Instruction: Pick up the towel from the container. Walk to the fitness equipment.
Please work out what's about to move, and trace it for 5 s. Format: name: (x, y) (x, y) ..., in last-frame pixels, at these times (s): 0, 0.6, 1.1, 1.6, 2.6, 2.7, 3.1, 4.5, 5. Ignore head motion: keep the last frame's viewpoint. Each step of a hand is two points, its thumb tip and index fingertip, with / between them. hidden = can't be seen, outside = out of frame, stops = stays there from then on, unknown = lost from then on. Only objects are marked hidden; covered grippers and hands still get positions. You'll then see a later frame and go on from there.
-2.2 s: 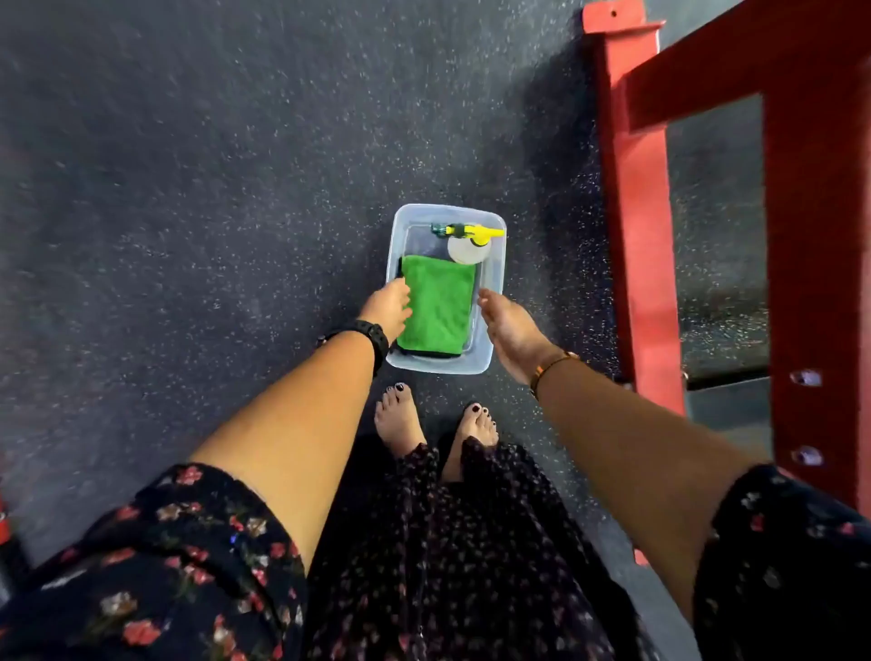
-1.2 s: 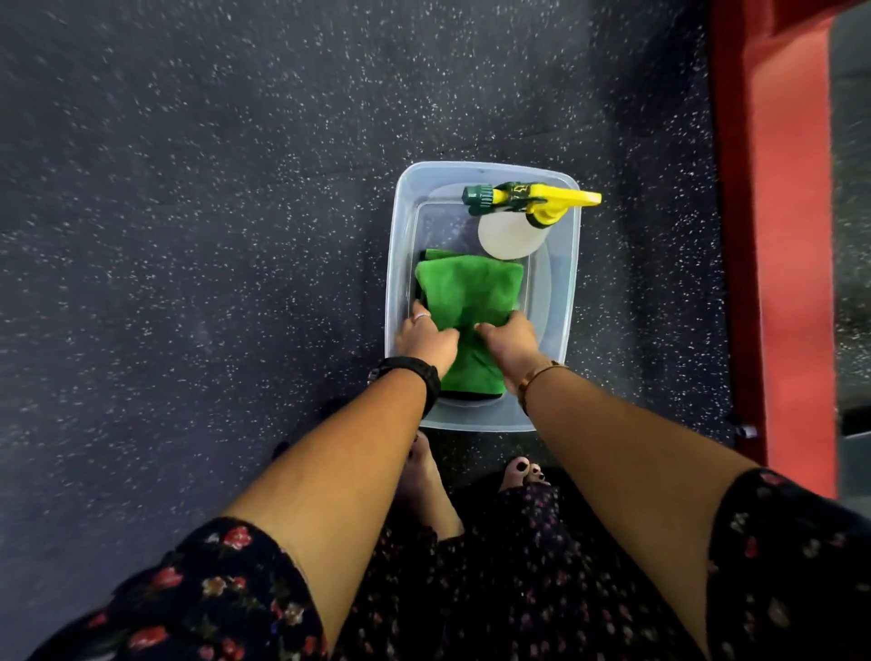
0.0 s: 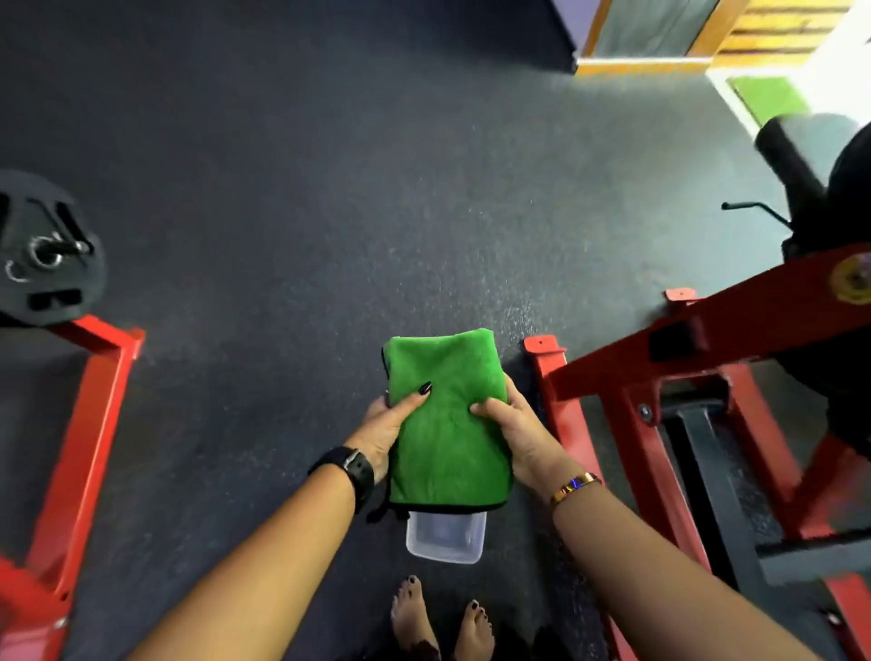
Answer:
green towel: (446, 420) (362, 205) (11, 155) hidden hidden hidden hidden hidden hidden
left hand: (436, 397)/(433, 397) (302, 112)/(300, 134) unknown
right hand: (472, 412)/(467, 379) (413, 160)/(410, 121) outside unknown

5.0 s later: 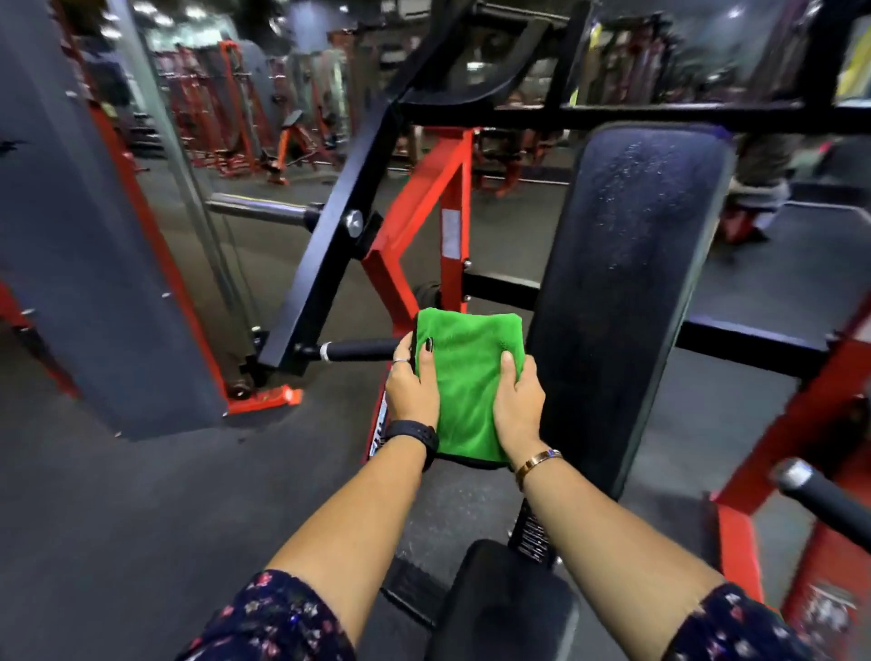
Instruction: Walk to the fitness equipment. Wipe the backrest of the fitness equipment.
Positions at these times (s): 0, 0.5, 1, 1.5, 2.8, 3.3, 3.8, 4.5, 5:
green towel: (467, 386) (495, 348) (538, 317) (548, 292) (603, 221) (619, 219) (622, 201) (629, 184) (619, 171)
left hand: (423, 344)/(412, 331) (466, 310)/(465, 302) (510, 280)/(511, 275) (526, 256)/(529, 252) (576, 198)/(577, 191) (589, 195)/(587, 183) (582, 174)/(585, 151) (574, 144)/(593, 137) (572, 143)/(594, 138)
right hand: (508, 354)/(502, 366) (536, 327)/(532, 344) (577, 300)/(573, 314) (575, 287)/(582, 287) (641, 210)/(653, 210) (627, 204)/(647, 192) (594, 194)/(627, 163) (607, 185)/(625, 146) (597, 169)/(619, 133)

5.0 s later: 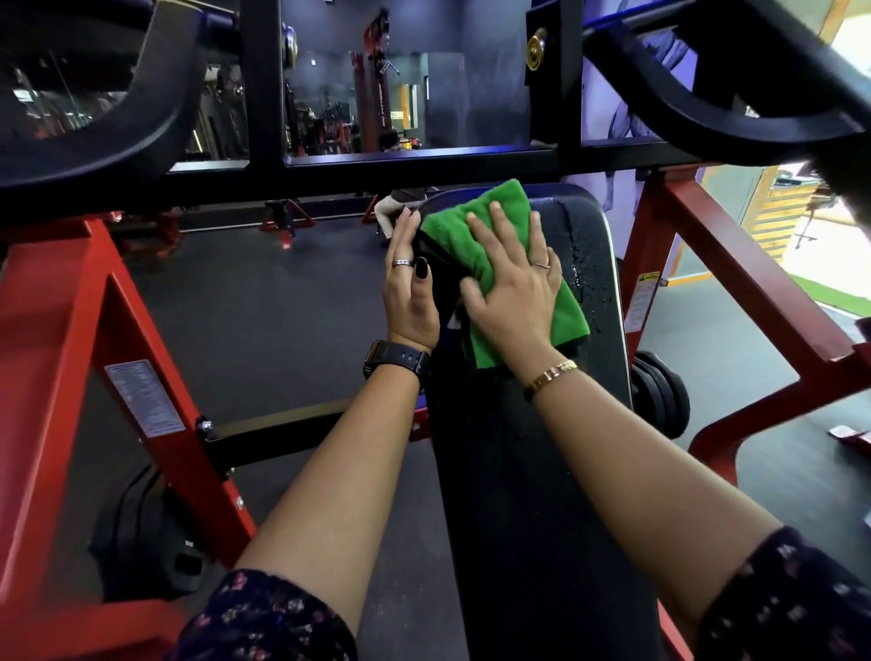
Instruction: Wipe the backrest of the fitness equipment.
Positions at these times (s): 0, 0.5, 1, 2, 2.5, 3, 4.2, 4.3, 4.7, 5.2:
green towel: (504, 277) (525, 251) (571, 261) (596, 290) (604, 313) (490, 364) (578, 248) (598, 281) (589, 442) (623, 411)
left hand: (423, 249)/(420, 222) (453, 215)/(450, 193) (515, 199)/(519, 185) (487, 196)/(511, 182) (487, 197)/(513, 182) (484, 197)/(509, 183) (486, 204)/(513, 185) (490, 204)/(517, 187) (530, 221)/(558, 185) (572, 221)/(602, 202)
right hand: (466, 278)/(472, 212) (492, 252)/(506, 194) (536, 253)/(559, 196) (566, 273)/(605, 230) (575, 299)/(613, 266) (441, 381)/(453, 321) (550, 219)/(585, 184) (575, 265)/(617, 238) (561, 392)/(604, 370) (600, 374)/(641, 345)

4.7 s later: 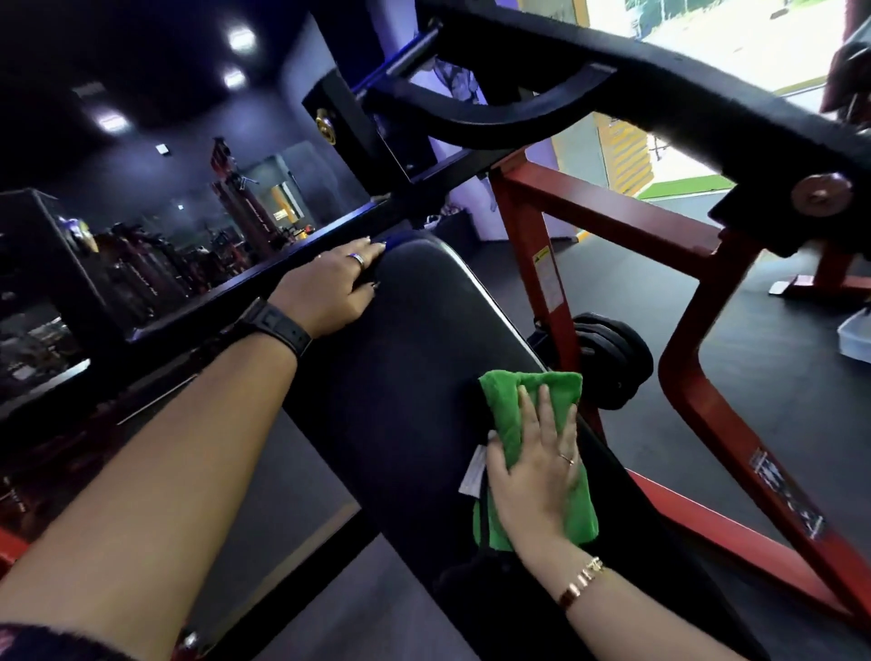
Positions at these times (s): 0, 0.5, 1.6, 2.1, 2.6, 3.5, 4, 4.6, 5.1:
green towel: (536, 461) (554, 410) (524, 424) (525, 438) (481, 494) (536, 417) (627, 559) (651, 560) (625, 503)
left hand: (375, 284)/(383, 240) (418, 262)/(435, 232) (433, 262)/(450, 240) (457, 273)/(469, 258) (456, 272)/(469, 258) (458, 271)/(468, 260) (457, 267)/(469, 255) (459, 271)/(468, 257) (536, 340)/(534, 344)
right hand: (486, 427)/(516, 381) (515, 386)/(536, 340) (491, 429)/(499, 376) (479, 433)/(485, 379) (452, 534)/(443, 468) (489, 397)/(503, 350) (581, 502)/(603, 463) (619, 514)/(643, 482) (591, 479)/(604, 434)

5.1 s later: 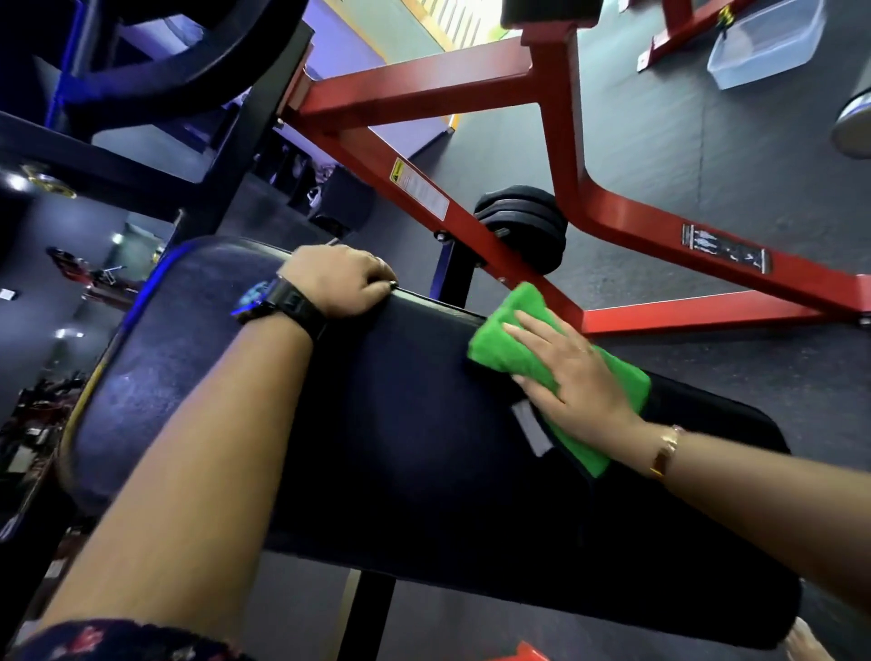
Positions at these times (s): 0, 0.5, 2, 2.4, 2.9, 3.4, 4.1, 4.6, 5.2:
green towel: (559, 376) (565, 376) (511, 455) (627, 491) (678, 430) (720, 449) (638, 412) (752, 444) (776, 495)
left hand: (390, 276)/(397, 278) (454, 302)/(461, 300) (460, 304)/(458, 297) (474, 314)/(491, 305) (518, 361)/(538, 336) stops
right hand: (518, 374)/(509, 324) (541, 381)/(531, 331) (464, 480)/(446, 418) (585, 515)/(565, 453) (620, 396)/(635, 352) (672, 420)/(691, 379) (604, 420)/(595, 367) (715, 416)/(728, 381) (769, 465)/(813, 464)

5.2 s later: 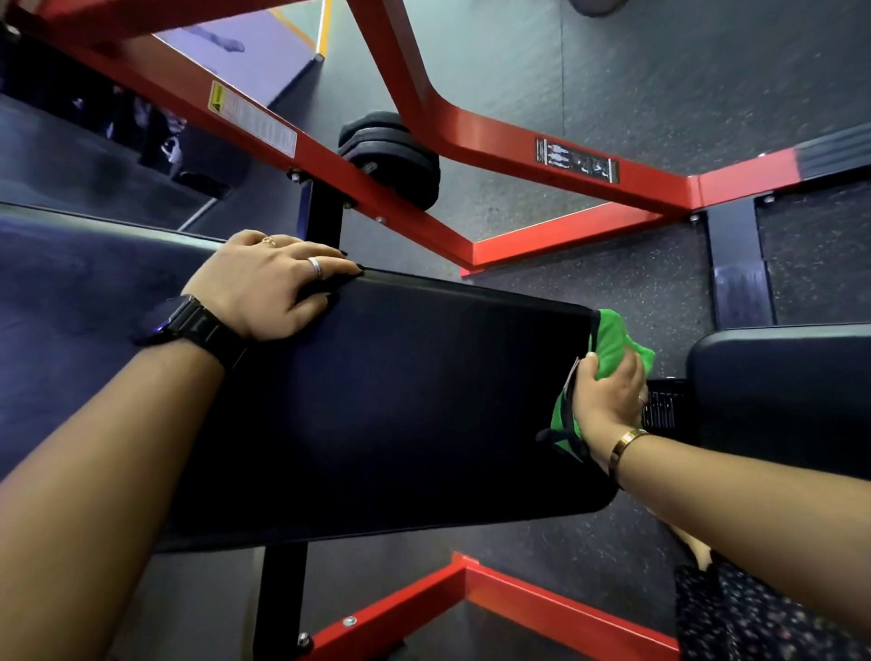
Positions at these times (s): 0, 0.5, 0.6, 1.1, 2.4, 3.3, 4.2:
green towel: (602, 380) (585, 450) (568, 456) (481, 444) (429, 305) (581, 383) (277, 266)
left hand: (329, 292)/(358, 261) (329, 291)/(358, 261) (329, 290)/(359, 258) (329, 290)/(357, 258) (326, 289)/(346, 253) (325, 285)/(352, 252) (15, 228)/(63, 209)
right hand: (593, 356)/(630, 347) (570, 414)/(614, 416) (549, 425)/(598, 421) (445, 413)/(505, 386) (385, 304)/(392, 250) (537, 378)/(562, 336) (198, 269)/(192, 207)

